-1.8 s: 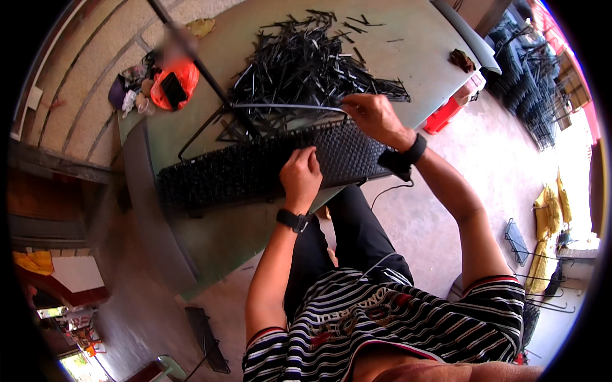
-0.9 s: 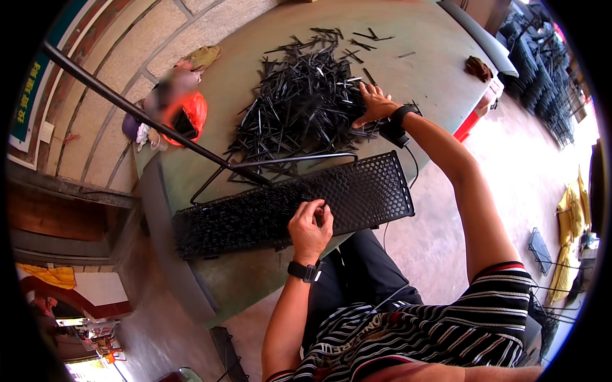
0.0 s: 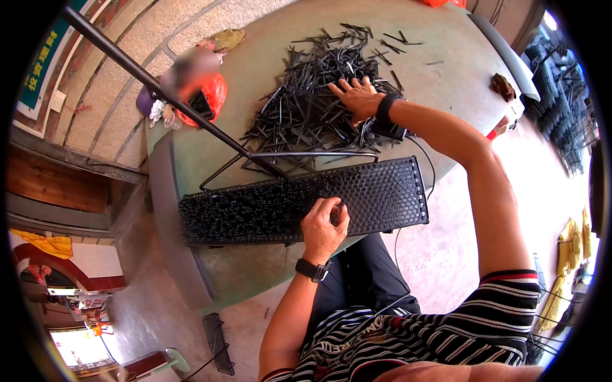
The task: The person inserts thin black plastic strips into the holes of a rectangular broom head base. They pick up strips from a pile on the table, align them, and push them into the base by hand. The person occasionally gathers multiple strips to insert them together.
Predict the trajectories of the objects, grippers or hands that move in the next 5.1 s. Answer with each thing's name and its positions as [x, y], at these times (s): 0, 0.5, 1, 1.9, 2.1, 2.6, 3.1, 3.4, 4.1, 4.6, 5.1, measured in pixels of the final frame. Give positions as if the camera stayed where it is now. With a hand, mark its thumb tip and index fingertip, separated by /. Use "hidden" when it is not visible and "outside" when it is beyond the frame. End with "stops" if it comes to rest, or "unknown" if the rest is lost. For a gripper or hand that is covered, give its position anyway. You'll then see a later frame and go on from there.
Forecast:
pile of loose black plastic strips: [318, 99] [321, 99] [324, 96] [333, 96] [331, 95] [332, 96] [331, 94] [331, 94] [337, 91] [330, 89] [342, 88]
right hand: [357, 125]/[331, 85] [356, 123]/[346, 76] [393, 108]/[382, 81] [396, 101]/[394, 85] [397, 99]/[396, 87] [394, 92]/[395, 89] [397, 101]/[393, 91] [395, 95]/[397, 91] [402, 78]/[403, 77] [363, 85]/[364, 82] [375, 86]/[370, 74]

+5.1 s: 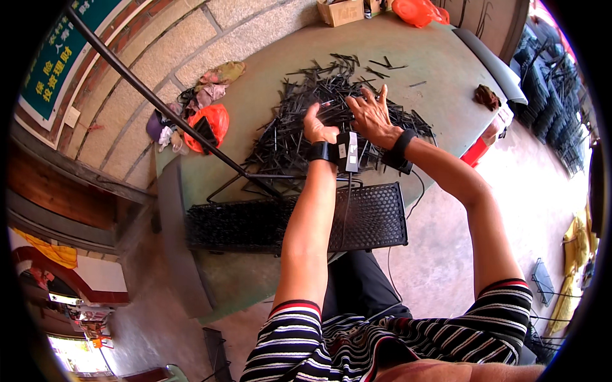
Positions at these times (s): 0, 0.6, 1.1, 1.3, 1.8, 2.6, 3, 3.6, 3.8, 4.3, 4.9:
bundle of black plastic strips: [325, 108] [308, 114] [321, 112] [311, 113] [312, 100] [225, 250] [227, 262] [242, 268] [244, 271] [235, 273] [230, 279]
pile of loose black plastic strips: [330, 117] [333, 117] [335, 116] [336, 117] [339, 119] [330, 130] stops
left hand: [314, 102]/[322, 104] [292, 108]/[296, 109] [308, 103]/[311, 104] [298, 104]/[300, 105] [312, 94]/[314, 98] [241, 246]/[240, 245] [240, 260]/[235, 252] [247, 267]/[239, 263] [249, 268]/[243, 261] [245, 265]/[229, 261] [220, 270]/[222, 264]
right hand: [357, 113]/[352, 102] [362, 117]/[365, 118] [338, 130]/[341, 128] [352, 129]/[357, 130] [384, 122]/[382, 101] [242, 294]/[226, 247] [222, 289]/[218, 236] [231, 279]/[234, 266] [230, 280]/[230, 268] [248, 271]/[243, 256] [260, 266]/[261, 263]

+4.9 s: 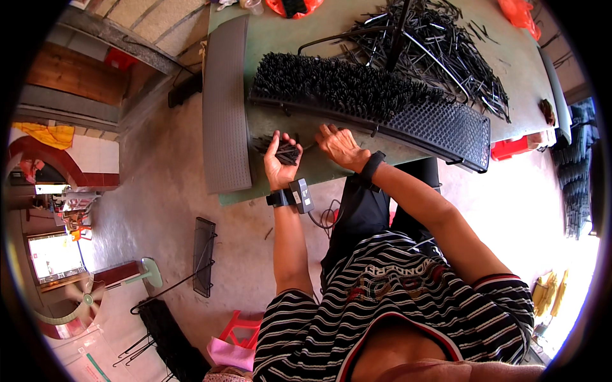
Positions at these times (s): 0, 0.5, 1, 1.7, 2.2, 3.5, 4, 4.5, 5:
bundle of black plastic strips: [282, 151] [295, 162] [269, 152] [322, 148] [379, 152] [412, 155] [415, 156] [414, 154] [412, 150]
left hand: [275, 137]/[277, 131] [300, 154]/[297, 143] [287, 146]/[275, 142] [344, 144]/[335, 138] [396, 164]/[395, 146] [421, 170]/[426, 158] [424, 169]/[429, 159] [424, 168]/[426, 164] [423, 157]/[425, 151]
right hand: [325, 144]/[327, 142] [323, 154]/[324, 148] [311, 144]/[316, 139] [353, 136]/[332, 135] [427, 131]/[417, 123] [426, 117]/[423, 122] [427, 118]/[425, 125] [434, 110]/[435, 121] [468, 116]/[470, 111]

